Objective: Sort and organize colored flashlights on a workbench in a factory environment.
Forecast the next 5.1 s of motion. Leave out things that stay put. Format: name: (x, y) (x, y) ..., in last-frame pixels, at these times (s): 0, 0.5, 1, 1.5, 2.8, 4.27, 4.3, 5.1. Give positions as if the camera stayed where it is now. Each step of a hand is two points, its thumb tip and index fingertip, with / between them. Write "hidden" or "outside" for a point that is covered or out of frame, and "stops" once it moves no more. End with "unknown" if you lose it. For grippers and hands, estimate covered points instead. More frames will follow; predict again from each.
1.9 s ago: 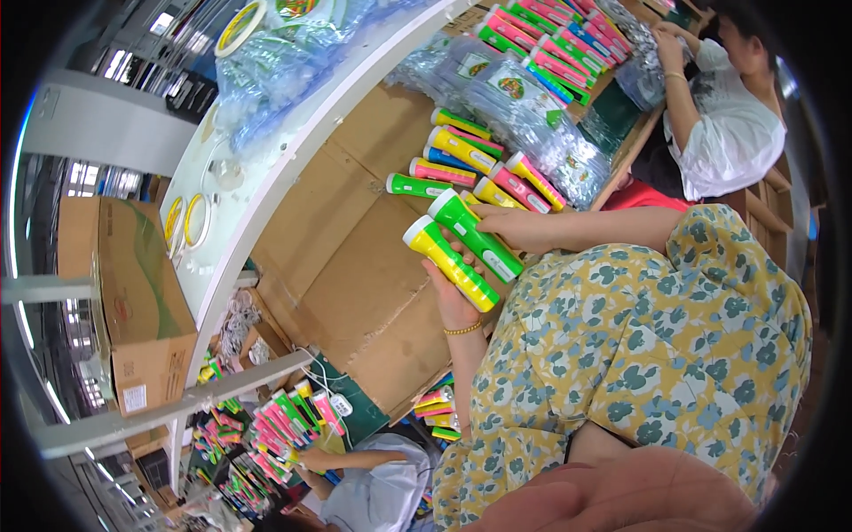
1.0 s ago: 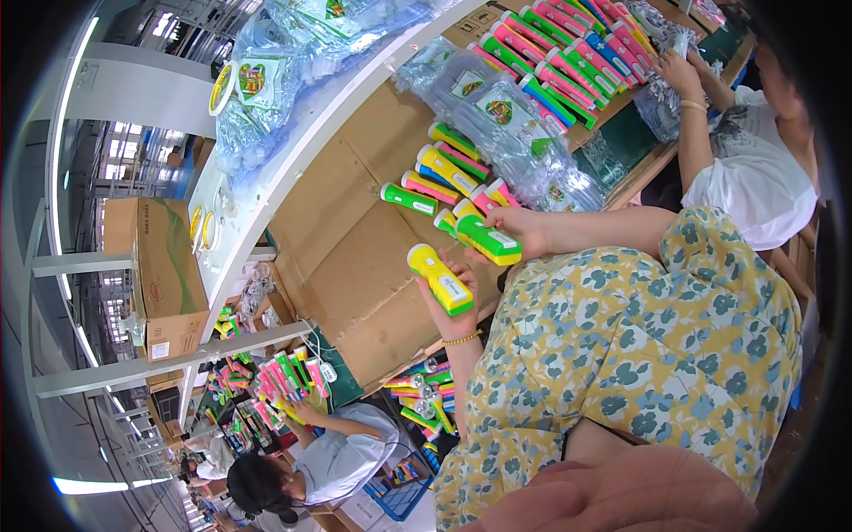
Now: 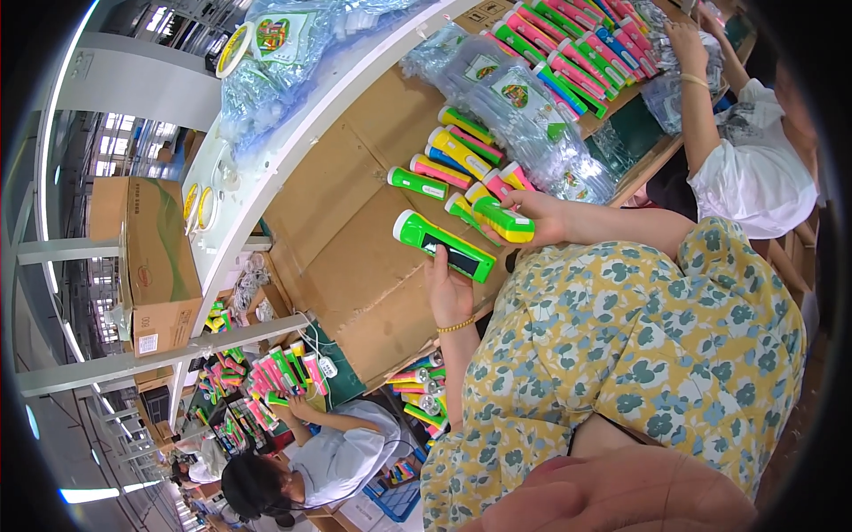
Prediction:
yellow and green flashlight: (445, 246) (442, 252) (462, 266) (464, 253) (467, 252) (467, 252) (467, 252) (436, 265)
green and yellow flashlight: (503, 219) (502, 206) (540, 164) (496, 185) (341, 363) (270, 431) (270, 431) hidden
left hand: (438, 247)/(441, 239) (440, 252)/(436, 242) (463, 267)/(453, 263) (473, 259)/(451, 249) (346, 357)/(348, 345) (362, 371)/(365, 357) (369, 360)/(375, 348) (428, 271)/(440, 254)
right hand: (500, 207)/(482, 216) (501, 197)/(484, 205) (508, 190)/(492, 217) (501, 196)/(491, 219) (485, 248)/(482, 254) (501, 230)/(498, 238) (498, 231)/(496, 239) (500, 223)/(499, 229)

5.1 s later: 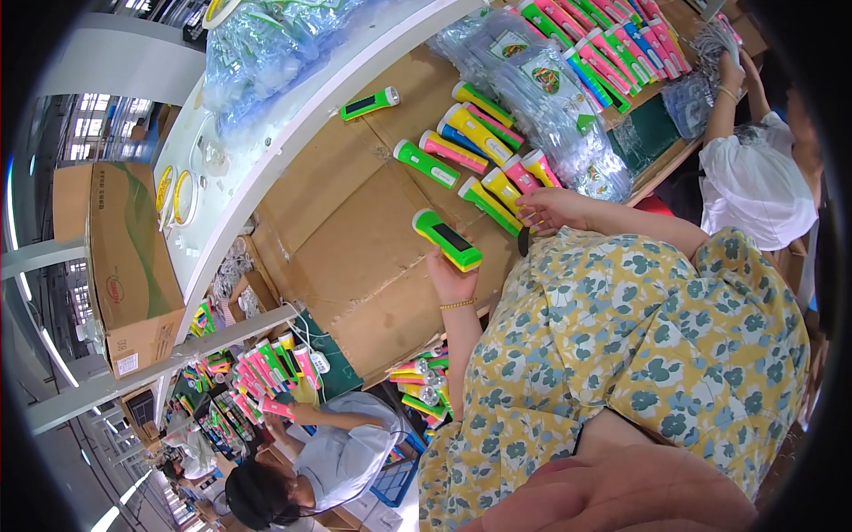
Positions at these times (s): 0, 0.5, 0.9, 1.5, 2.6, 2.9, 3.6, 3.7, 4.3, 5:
yellow and green flashlight: (446, 239) (422, 254) (459, 235) (472, 230) stops
yellow and green solar flashlight: (369, 104) (369, 104) hidden hidden (541, 248) (602, 279) (533, 304) (528, 303) (530, 321) (540, 328)
left hand: (440, 245)/(453, 228) (407, 270)/(423, 219) (462, 234)/(450, 228) (439, 228)/(422, 218) (524, 244)/(483, 218) (563, 275)/(523, 246) (454, 274)/(481, 254) (452, 274)/(478, 252) (439, 282)/(471, 249) (450, 293)/(476, 254)
right hand: (523, 201)/(519, 207) (506, 187)/(501, 192) (434, 147)/(437, 153) (342, 116)/(341, 104) (528, 232)/(505, 211) (557, 223)/(539, 223) (544, 230)/(527, 229) (546, 227)/(533, 229) (567, 211)/(558, 216) (563, 217)/(557, 221)

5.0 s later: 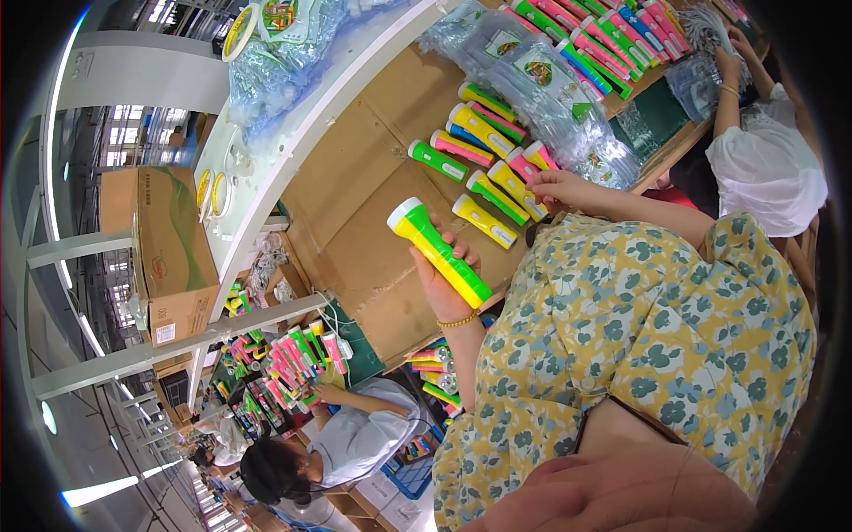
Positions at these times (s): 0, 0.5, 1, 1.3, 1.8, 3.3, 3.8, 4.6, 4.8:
yellow and green solar flashlight: (439, 253) (437, 245) (441, 235) (440, 244) (454, 228) (439, 257) (472, 244) (486, 252) (504, 282)
left hand: (410, 249)/(434, 217) (409, 240)/(435, 213) (424, 238)/(433, 211) (421, 250)/(431, 218) (453, 240)/(439, 215) (457, 249)/(425, 245) (464, 231)/(460, 231) (491, 212)/(498, 214) (513, 232)/(519, 232)
right hand: (533, 188)/(531, 194) (533, 187)/(529, 189) (533, 189)/(530, 192) (533, 191)/(529, 193) (534, 192)/(532, 196) (529, 200)/(526, 203) (562, 193)/(558, 196) (661, 296)/(661, 302) (670, 264)/(669, 261)

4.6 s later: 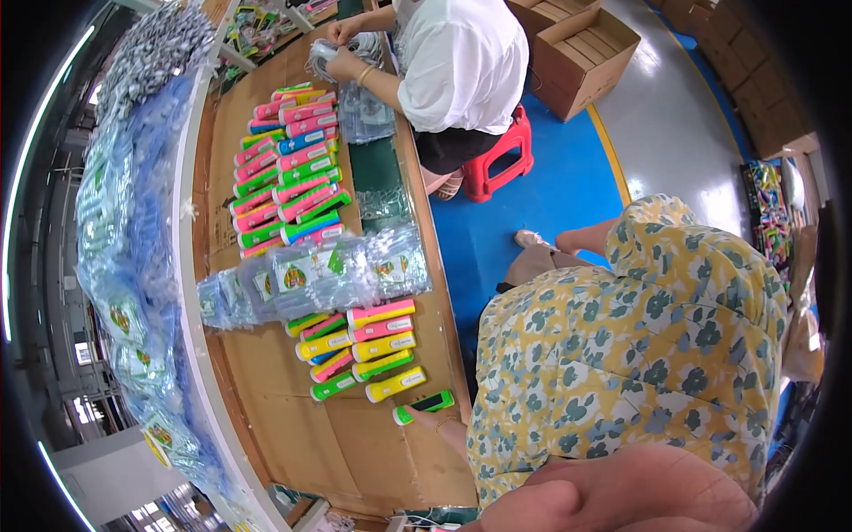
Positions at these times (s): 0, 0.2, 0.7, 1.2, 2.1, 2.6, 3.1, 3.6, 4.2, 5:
yellow and green solar flashlight: (423, 407) (454, 411) (510, 390) (618, 395) (518, 355) (430, 409) (381, 418) (373, 416) stops
left hand: (396, 384)/(402, 376) (421, 380)/(426, 370) (491, 402)/(492, 388) (593, 404)/(587, 392) (510, 370)/(503, 358) (418, 418)/(423, 413) (377, 420)/(375, 434) (368, 421)/(366, 433) stops
right hand: (565, 249)/(570, 250) (542, 222)/(539, 219) (579, 195)/(583, 197) (584, 206)/(578, 206) (556, 151)/(557, 148) (513, 205)/(517, 208) (476, 301)/(470, 299) (373, 412)/(366, 429) (428, 375)/(416, 370) (485, 295)/(487, 291)

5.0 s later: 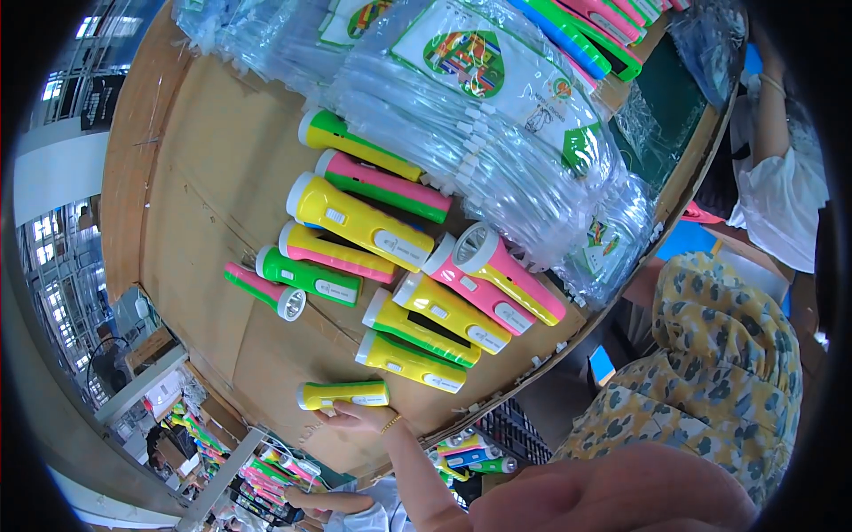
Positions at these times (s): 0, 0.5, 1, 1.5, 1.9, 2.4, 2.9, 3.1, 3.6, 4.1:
yellow and green solar flashlight: (342, 395) (342, 396) (345, 393) (354, 409) (350, 399) (351, 408) (352, 417) (358, 421) (357, 417) (350, 414)
left hand: (332, 404)/(315, 406) (331, 406)/(312, 408) (333, 401)/(312, 404) (345, 417)/(325, 423) (346, 413)/(324, 418) (345, 422)/(323, 427) (345, 429)/(325, 429) (352, 435)/(331, 431) (350, 432)/(331, 431) (344, 425)/(323, 425)
right hand: (575, 327)/(573, 318) (553, 320)/(550, 309) (534, 314)/(531, 301) (571, 289)/(566, 271) (640, 282)/(631, 271) (688, 253)/(681, 238) (673, 254)/(668, 237) (674, 256)/(670, 241) (670, 261)/(668, 249) (674, 264)/(672, 253)

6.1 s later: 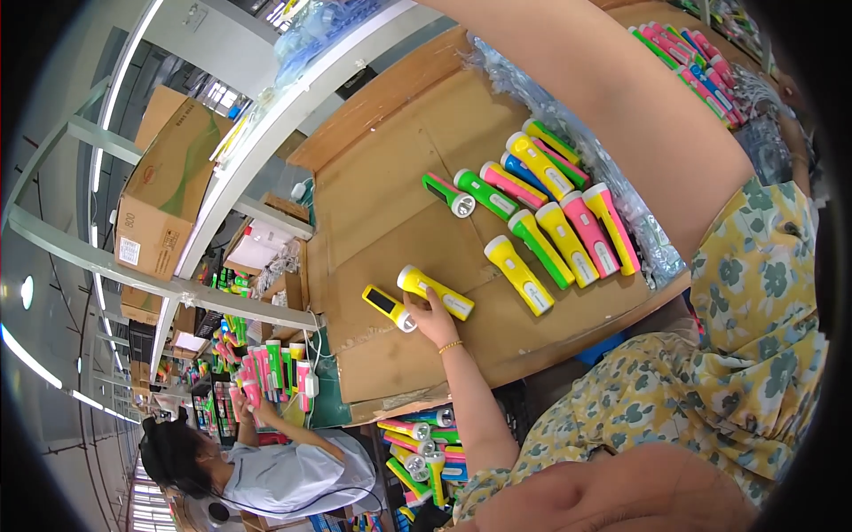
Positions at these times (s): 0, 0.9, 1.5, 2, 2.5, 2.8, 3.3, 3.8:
yellow and green solar flashlight: (435, 293) (431, 285) (425, 292) (444, 340) (514, 344) (538, 331) (545, 327) (535, 322)
pink and green flashlight: (449, 194) (449, 194) (407, 247) (409, 294) stops
white and yellow tape roll: hidden (438, 167) (437, 236) (505, 257) (602, 292) (643, 270) (643, 264) (633, 264)
left hand: (428, 291)/(405, 294) (424, 284)/(401, 288) (421, 288)/(396, 291) (428, 341)/(425, 326) (486, 338)/(505, 313) (510, 323)/(531, 296) (521, 316)/(545, 286) (514, 312)/(538, 285)
right hand: (275, 86)/(274, 61) (432, 202)/(431, 200) (428, 267)/(411, 248) (447, 305)/(435, 279) (596, 302)/(582, 289) (650, 258)/(637, 246) (657, 249)/(644, 240) (648, 256)/(637, 248)

